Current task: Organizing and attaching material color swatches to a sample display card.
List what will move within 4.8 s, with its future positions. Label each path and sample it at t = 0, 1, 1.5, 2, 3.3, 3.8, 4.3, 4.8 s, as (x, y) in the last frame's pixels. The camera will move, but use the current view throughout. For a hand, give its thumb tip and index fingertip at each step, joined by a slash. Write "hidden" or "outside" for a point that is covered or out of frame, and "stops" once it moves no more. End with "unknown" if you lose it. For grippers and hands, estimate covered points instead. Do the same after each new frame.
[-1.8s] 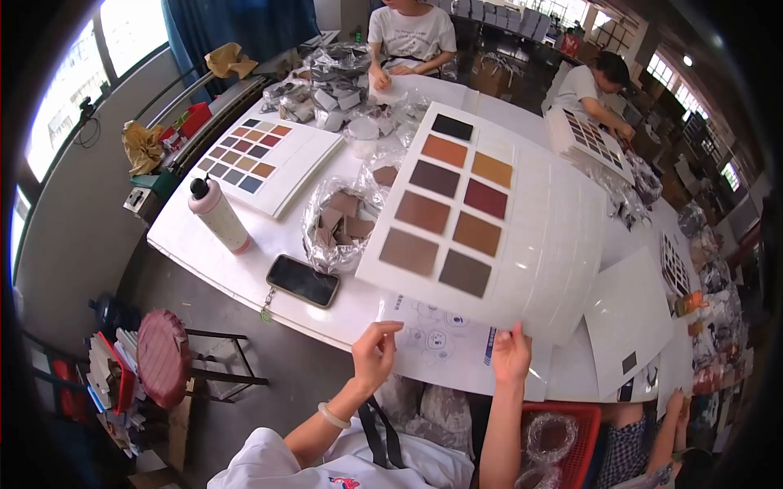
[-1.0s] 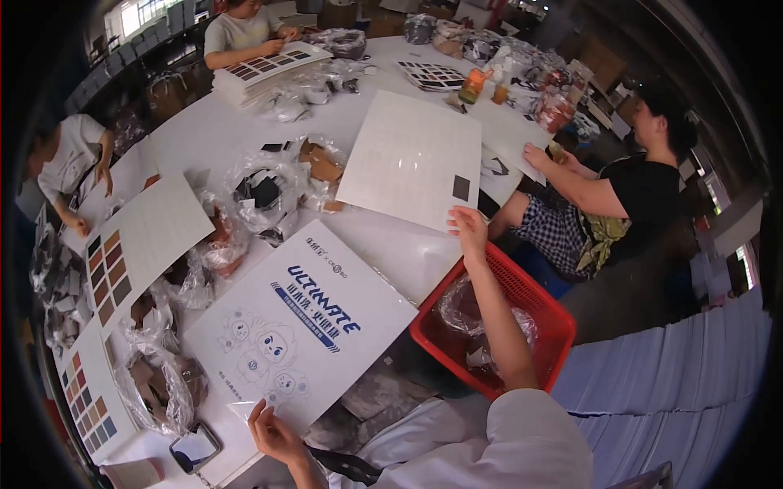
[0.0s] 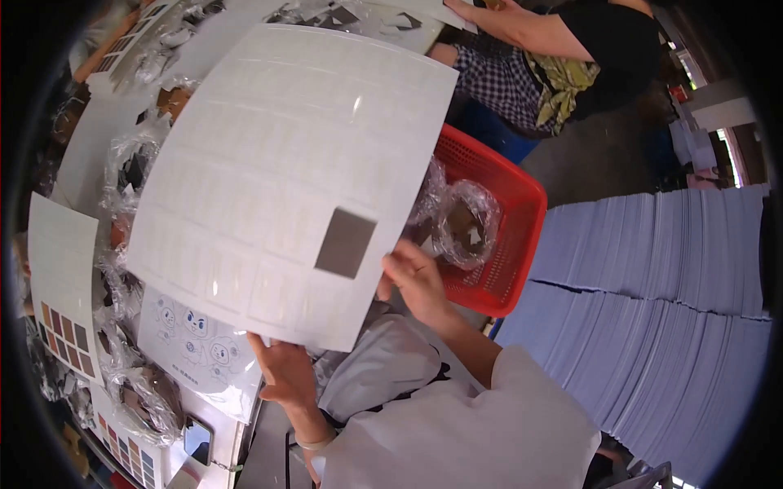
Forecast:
white glued sample display card: (288, 183) (254, 306) (259, 295) stops
olive-brown swatch: hidden hidden hidden (397, 198) (261, 359) (263, 358) (262, 357) (254, 361)
maroon swatch: hidden hidden hidden (372, 173) (251, 423) (248, 412) (250, 401) (252, 391)
left hand: (254, 385)/(254, 319) (208, 421)/(214, 414) (211, 424)/(226, 421) (206, 411)/(203, 399) (257, 422)/(259, 413) (259, 407)/(258, 398) (262, 396)/(260, 389) (266, 392)/(263, 386)
right hand: (389, 253)/(376, 252) (452, 195)/(457, 191) (399, 179)/(406, 171) (388, 171)/(389, 174) (260, 348)/(262, 341) (262, 347)/(263, 340) (261, 347)/(263, 342) (265, 345)/(252, 327)

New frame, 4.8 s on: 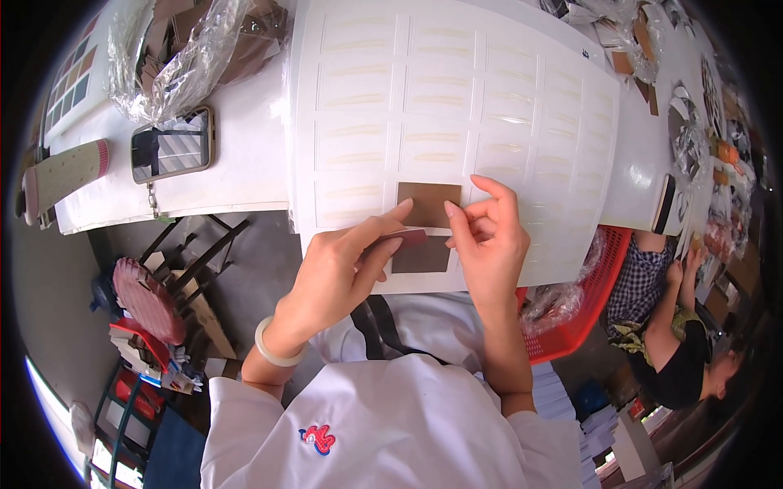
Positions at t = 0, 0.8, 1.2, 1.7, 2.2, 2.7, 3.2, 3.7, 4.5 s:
maroon swatch: (404, 237) (413, 210) (435, 154) stops
mustard tan swatch: hidden hidden hidden hidden hidden hidden (637, 31) (640, 31) (568, 81)
left hand: (394, 245)/(398, 234) (400, 224)/(395, 180) (368, 202)/(360, 164) (415, 215)/(421, 152) unknown
right hand: (452, 208)/(473, 182) (439, 211)/(444, 208) (462, 162)/(465, 166) (459, 161)/(470, 156) (453, 160)/(476, 144) (609, 103)/(609, 102) (620, 41)/(638, 46) (636, 40)/(638, 46) (572, 108)/(568, 110)

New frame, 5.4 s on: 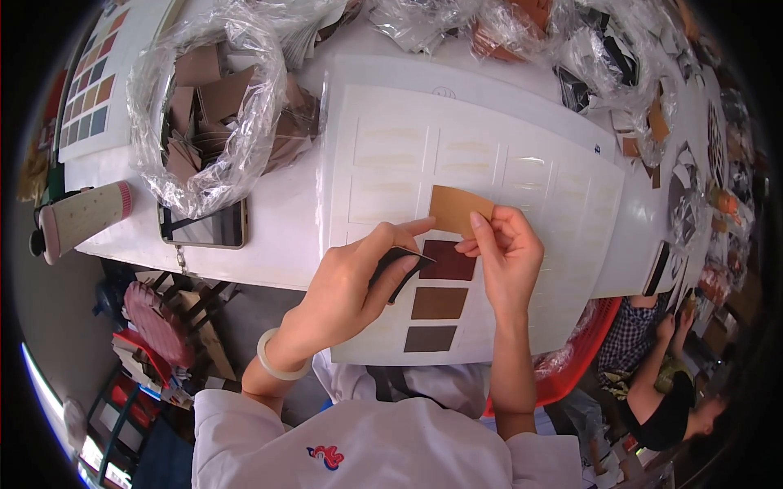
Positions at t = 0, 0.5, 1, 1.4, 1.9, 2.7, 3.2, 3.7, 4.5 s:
mustard tan swatch: (460, 211) (462, 210) (459, 209) (445, 205) stops
black swatch: (401, 268) (428, 248) (420, 249) (416, 222) (394, 149) stops
left hand: (407, 259)/(404, 255) (425, 255)/(424, 242) (429, 253)/(433, 226) (409, 242)/(391, 178) (330, 211)/(317, 176) (377, 200)/(374, 164) (376, 196)/(373, 166) (395, 110)/(390, 72) outside
right hand: (477, 214)/(478, 215) (483, 218)/(503, 200) (482, 221)/(497, 210) (440, 214)/(443, 211) (425, 137)/(426, 137) (423, 154)/(446, 122) (420, 155)/(446, 123) (541, 27)/(546, 15) outside

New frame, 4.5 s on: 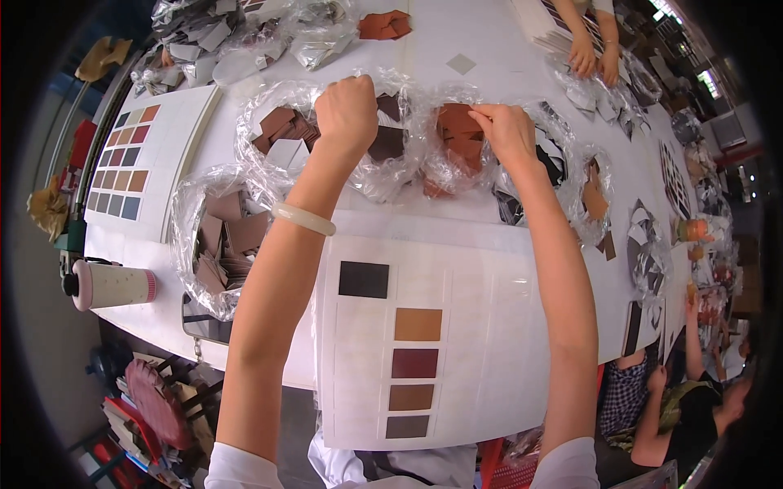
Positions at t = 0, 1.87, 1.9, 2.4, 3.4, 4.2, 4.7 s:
orange swatch: (460, 125) (362, 319) stops
dark purple-brown swatch: (384, 141) (338, 350) (338, 349) (337, 349) (364, 360) stops
left hand: (366, 102)/(362, 99) (347, 350)/(341, 341) (347, 350)/(341, 341) (343, 345)/(342, 340) (328, 382)/(321, 370) (346, 387)/(341, 376) (247, 247)/(240, 232)
right hand: (473, 114)/(480, 116) (386, 320)/(399, 299) (386, 320)/(400, 298) (388, 322)/(397, 306) (382, 348)/(384, 349) (380, 354)/(392, 333) (330, 187)/(332, 182)

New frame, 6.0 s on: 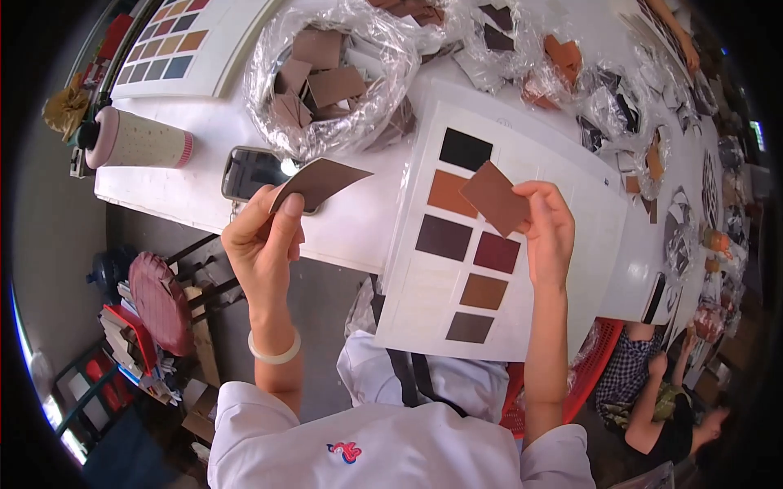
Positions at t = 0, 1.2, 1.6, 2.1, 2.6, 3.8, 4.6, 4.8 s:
white glued sample display card: (504, 238) (504, 238) (504, 238) (504, 238) (504, 238) (504, 238) (495, 233) (483, 91)
reddish-brown swatch: (495, 198) (431, 284) stops
taupe swatch: (321, 182) (415, 323) (412, 324) (405, 314) (418, 320) (413, 316) outside outside
left hand: (295, 197)/(302, 190) (401, 318)/(402, 307) (400, 317)/(402, 309) (403, 308)/(402, 308) (376, 330)/(367, 327) (416, 364)/(431, 329) (300, 262)/(309, 251) (355, 261)/(368, 253)
right hand: (518, 195)/(520, 186) (441, 276)/(446, 271) (450, 285)/(465, 264) (447, 306)/(455, 301) (439, 325)/(444, 327) (449, 330)/(463, 325) (528, 357)/(537, 330) (545, 242)/(546, 224)

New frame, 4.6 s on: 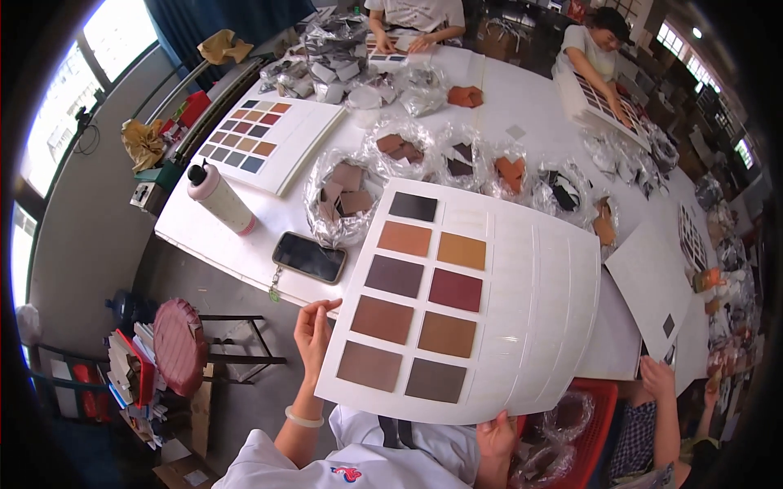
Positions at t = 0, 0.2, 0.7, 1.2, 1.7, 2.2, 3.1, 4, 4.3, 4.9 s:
white glued sample display card: (462, 303) (440, 200) (455, 106) (522, 140) (522, 140) (522, 140) (522, 140) hidden hidden hidden
white sample card with one gray swatch: (648, 287) (648, 287) (648, 287) (653, 293) (665, 311) (488, 318) (460, 323) (467, 326) (480, 333) (496, 329)
pair of brown and maroon swatches: hidden hidden hidden hidden hidden hidden (540, 462) (566, 412) (549, 408) (472, 385)
left hand: (319, 311)/(326, 307) (357, 317)/(368, 314) (417, 334)/(419, 335) (442, 332)/(442, 334) (525, 373)/(530, 359) (391, 288)/(389, 284) (356, 267)/(356, 270) (355, 279)/(357, 290) (374, 300)/(380, 294) (471, 382)/(472, 373)
right hand: (502, 406)/(509, 383) (494, 297)/(493, 284) (507, 250)/(503, 238) (652, 367)/(645, 359) (654, 400)/(656, 388) (518, 444)/(519, 439) (542, 463)/(540, 463) (568, 412)/(576, 405) (580, 414)/(583, 413) (488, 388)/(494, 385)

